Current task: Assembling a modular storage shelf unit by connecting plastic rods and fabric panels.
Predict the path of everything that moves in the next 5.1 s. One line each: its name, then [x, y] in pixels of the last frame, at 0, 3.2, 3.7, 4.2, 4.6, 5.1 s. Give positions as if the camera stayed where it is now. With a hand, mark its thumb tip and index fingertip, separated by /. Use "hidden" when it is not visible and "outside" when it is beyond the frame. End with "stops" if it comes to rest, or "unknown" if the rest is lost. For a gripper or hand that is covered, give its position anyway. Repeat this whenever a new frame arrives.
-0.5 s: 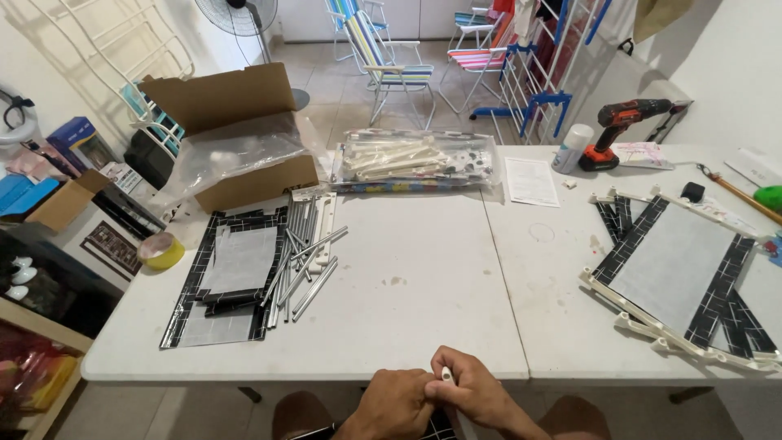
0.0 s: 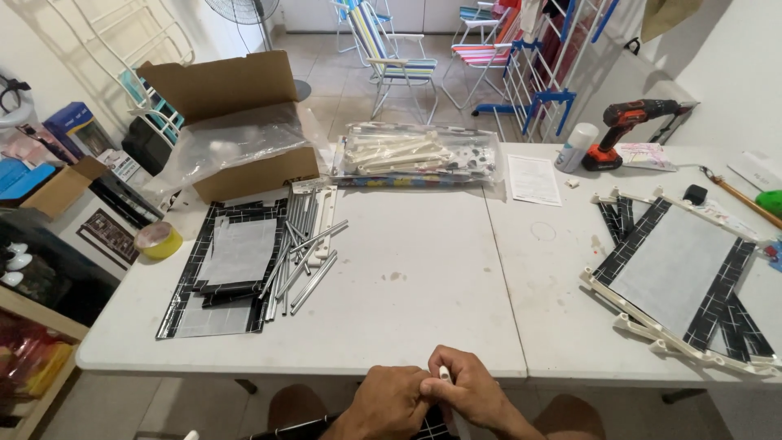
black and grey fabric sheet: [430, 425] [377, 405] outside outside outside outside
white plastic side bracket: [452, 397] [418, 405] [475, 424] [470, 422] [462, 411] [462, 396]
white plastic side bracket: [191, 435] hidden hidden hidden outside outside
left hand: [435, 390]/[421, 397] outside [417, 399]/[407, 392] [442, 408]/[417, 423] [449, 436]/[435, 425] [440, 427]/[418, 421]
right hand: [420, 388]/[438, 377] [418, 349]/[400, 336] [448, 421]/[417, 348] [436, 399]/[425, 388] outside/[455, 405] [431, 427]/[458, 391]

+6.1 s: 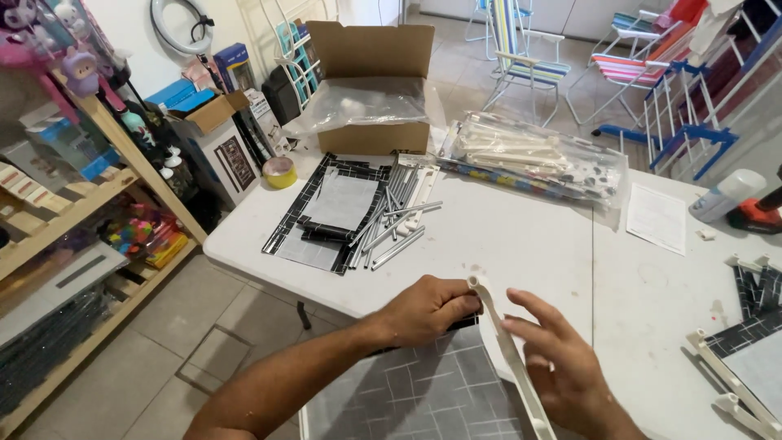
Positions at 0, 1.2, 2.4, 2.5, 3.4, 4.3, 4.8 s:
black and grey fabric sheet: [415, 391] [409, 438] [356, 401] [356, 397] [453, 338] [472, 320] [342, 264]
white plastic side bracket: [513, 361] [513, 412] [457, 225] [445, 219] stops
white plastic side bracket: hidden [238, 333] [194, 437] [190, 432] [356, 377] [270, 386] outside
long metal rod: hidden hidden [276, 401] [276, 399] [451, 312] [332, 299] [161, 371]
long metal rod: hidden hidden [385, 378] [384, 384] [468, 364] [361, 425] outside
left hand: [479, 300]/[485, 311] [475, 398]/[478, 385] [342, 356]/[333, 367] [347, 353]/[345, 362] [339, 360]/[322, 355] [272, 300]/[275, 309] outside
right hand: [532, 349]/[505, 325] [470, 408]/[505, 391] [448, 261]/[468, 239] [438, 263]/[443, 246] [559, 313]/[551, 310] [570, 268]/[567, 266] [395, 198]/[395, 191]

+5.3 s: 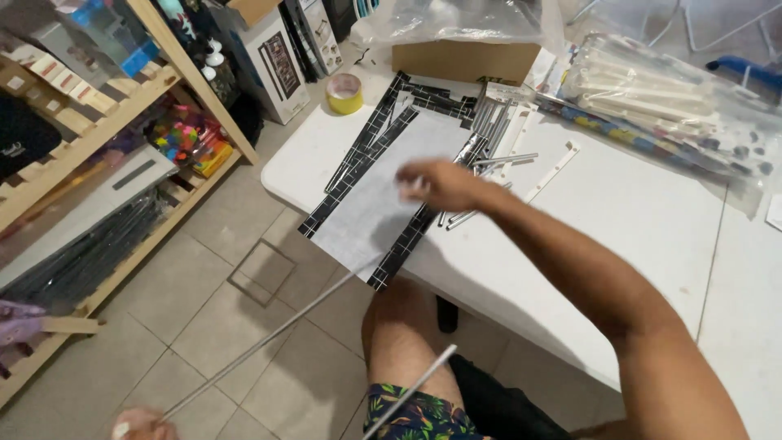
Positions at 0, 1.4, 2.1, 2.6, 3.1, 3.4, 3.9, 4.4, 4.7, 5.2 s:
white plastic side bracket: hidden [347, 385] [472, 211] [450, 284] [429, 213] [370, 201] [325, 243] [397, 214] [470, 206] [540, 159]
long metal rod: hidden outside [574, 347] [551, 384] [566, 334] [537, 326] [525, 209] [472, 146] stops
right hand: [408, 189]/[407, 180] [531, 261]/[531, 244] [605, 368]/[607, 383] [588, 397]/[613, 435] [606, 350]/[615, 351] [588, 335]/[593, 337] [523, 222]/[521, 216] [586, 294]/[584, 279] [668, 364]/[664, 357] [661, 358]/[657, 362]

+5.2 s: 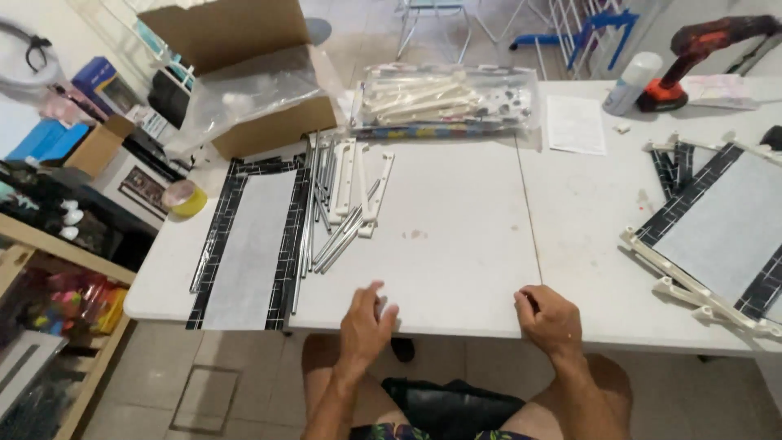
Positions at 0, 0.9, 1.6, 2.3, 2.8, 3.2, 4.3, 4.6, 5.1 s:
assembled fabric shelf with white brackets: [721, 232] [721, 232] [721, 232] [723, 208] [605, 155] [414, 236] [500, 425] [507, 428] [474, 425]
left hand: [391, 294]/[377, 275] [406, 313]/[401, 301] [400, 321]/[401, 306] [405, 317]/[405, 303] [404, 317]/[403, 305] [447, 307]/[448, 285] [469, 418]/[448, 417] [472, 417]/[456, 417] [471, 423]/[439, 415]
right hand: [520, 288]/[521, 292] [522, 283]/[532, 271] [553, 274]/[561, 271] [642, 234]/[636, 233] [600, 281]/[589, 277] [548, 361]/[539, 353] [463, 421]/[497, 416] [469, 422]/[506, 415] [497, 424]/[473, 375]

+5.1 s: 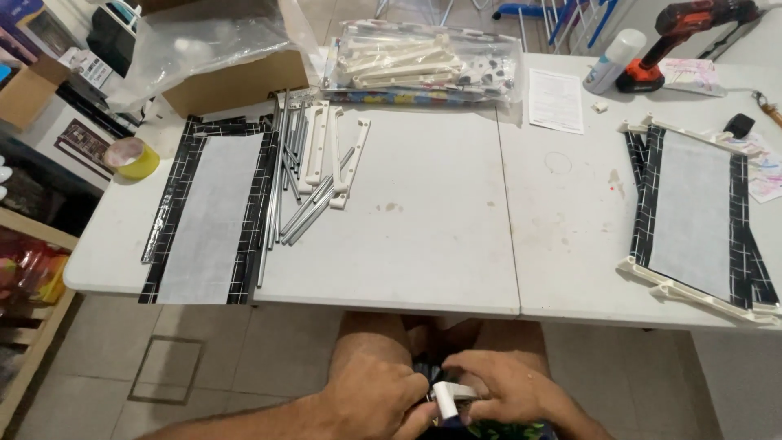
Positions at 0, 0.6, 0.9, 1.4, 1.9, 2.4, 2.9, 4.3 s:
assembled fabric shelf with white brackets: [440, 409] [377, 421] [358, 429] outside outside [439, 433] [458, 409] [459, 411]
left hand: [437, 411]/[406, 402] [429, 319]/[424, 330] [420, 343]/[410, 329] [438, 394]/[423, 380] [439, 405]/[438, 385] [437, 400]/[409, 391] [432, 407]/[411, 399] [425, 406]/[422, 409]
right hand: [462, 410]/[440, 360] [438, 325]/[426, 312] [423, 351]/[416, 320] [427, 398]/[459, 374] [425, 416]/[465, 385] [430, 414]/[455, 395] [427, 423]/[452, 397] [442, 423]/[464, 394]

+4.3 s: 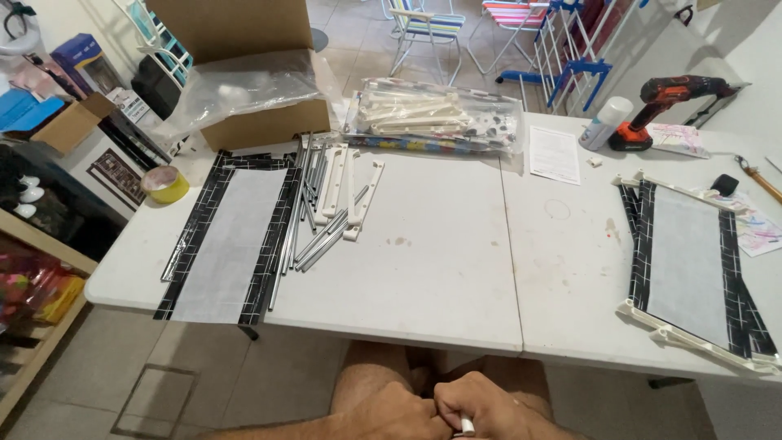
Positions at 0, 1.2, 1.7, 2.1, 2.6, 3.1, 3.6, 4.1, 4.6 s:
assembled fabric shelf with white brackets: [466, 425] [382, 423] outside [394, 420] [426, 378] [392, 412] [316, 412] [453, 413] [448, 412]
left hand: [428, 437]/outside [416, 342]/[415, 339] [447, 403]/[438, 391] [462, 382]/[443, 378] [433, 399]/[414, 399] [447, 333]/[429, 344] [442, 388]/[420, 383] [443, 426]/[416, 427] [435, 427]/[410, 430]
right hand: outside/[468, 420] [491, 372]/[466, 342] [448, 416]/[441, 390] [447, 385]/[477, 371] [490, 349]/[470, 340] [475, 334]/[442, 337] [436, 396]/[446, 369] [426, 437]/[450, 413] [418, 431]/[438, 410]

